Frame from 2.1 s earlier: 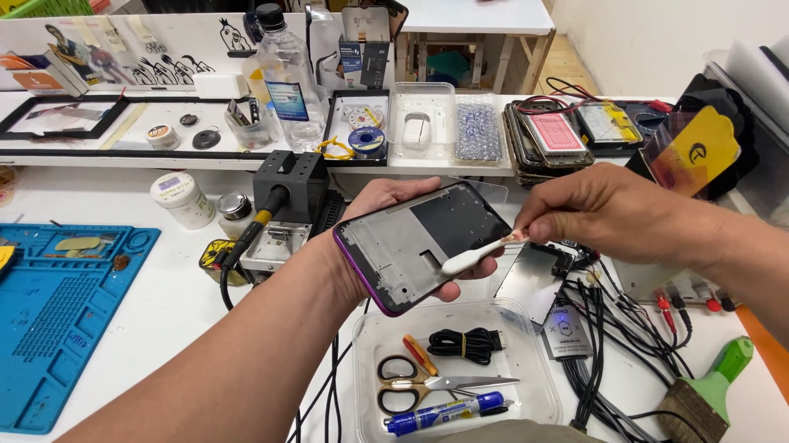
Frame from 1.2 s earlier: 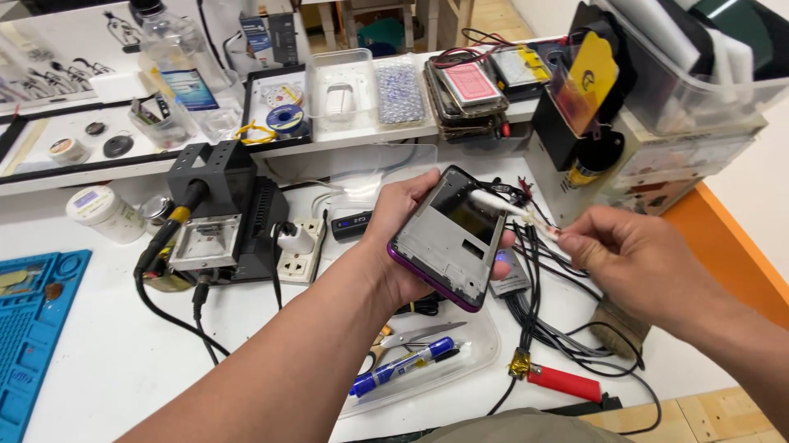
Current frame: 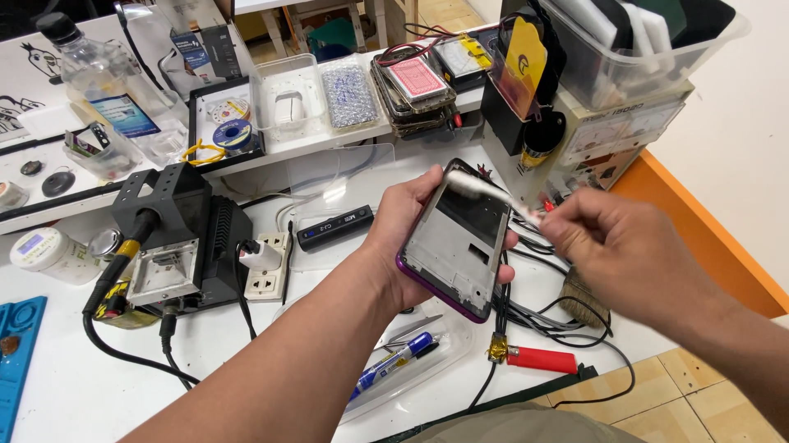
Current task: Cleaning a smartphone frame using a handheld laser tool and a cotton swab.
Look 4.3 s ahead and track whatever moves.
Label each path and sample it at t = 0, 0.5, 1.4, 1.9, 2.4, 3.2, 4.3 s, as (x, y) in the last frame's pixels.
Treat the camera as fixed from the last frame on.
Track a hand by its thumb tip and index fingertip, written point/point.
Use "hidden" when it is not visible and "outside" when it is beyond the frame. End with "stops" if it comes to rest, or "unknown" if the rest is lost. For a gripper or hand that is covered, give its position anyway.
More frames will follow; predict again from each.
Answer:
purple-edged smartphone frame: (455, 239) (459, 225) (433, 213) (436, 191) (414, 216) (390, 217) (403, 192)
white toothbrush: (515, 206) (497, 186) (515, 168) (519, 173) (513, 165) (427, 270) (453, 242)
left hand: (439, 168)/(500, 197) (420, 144)/(481, 181) (440, 180)/(453, 182) (406, 242)/(439, 165) (419, 180)/(428, 184) (389, 151)/(429, 207) (363, 145)/(450, 150)
right hand: (545, 229)/(551, 243) (506, 219)/(518, 242) (528, 199)/(531, 216) (539, 200)/(537, 216) (536, 185)/(531, 193) (467, 281)/(458, 277) (486, 262)/(489, 261)

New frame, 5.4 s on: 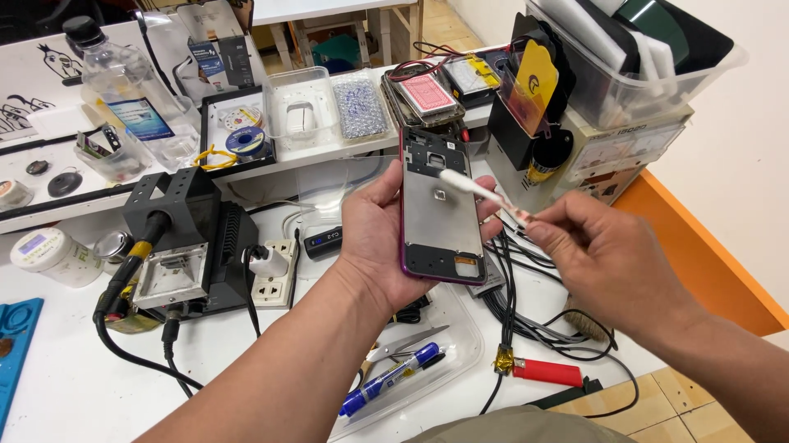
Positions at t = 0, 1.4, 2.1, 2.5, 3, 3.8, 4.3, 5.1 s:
purple-edged smartphone frame: (440, 207) (380, 329) (411, 295) (457, 246) (489, 244) (456, 238) (454, 228) (454, 228)
white toothbrush: (503, 204) (512, 241) (495, 223) (519, 215) (545, 232) (483, 224) (427, 258) (325, 268)
left hand: (398, 156)/(466, 156) (381, 367)/(392, 302) (419, 342)/(414, 267) (439, 279)/(484, 229) (427, 285)/(444, 233) (421, 306)/(423, 257) (398, 313)/(394, 302) (304, 367)/(313, 342)
right hand: (528, 228)/(537, 239) (525, 258)/(532, 273) (510, 238)/(499, 265) (503, 260)/(516, 257) (520, 266)/(534, 269) (474, 264)/(471, 260) (423, 289)/(461, 316) (339, 319)/(329, 324)

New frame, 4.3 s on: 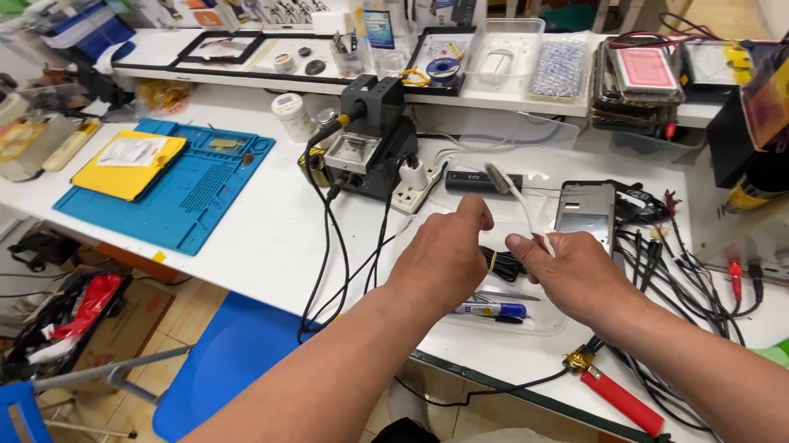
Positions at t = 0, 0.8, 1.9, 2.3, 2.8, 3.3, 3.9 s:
white toothbrush: (528, 215) (433, 182) (412, 192) (415, 189) (420, 191) (593, 195) (595, 230)
left hand: (476, 240)/(477, 231) (386, 237)/(400, 224) (387, 243)/(393, 231) (401, 218)/(399, 240) (361, 246)/(374, 241) (362, 267)/(350, 250) (392, 286)/(386, 301)
right hand: (511, 239)/(538, 283) (427, 227)/(418, 230) (406, 235)/(399, 240) (405, 226)/(409, 238) (413, 235)/(407, 238) (568, 238)/(583, 230) (583, 267)/(579, 284)

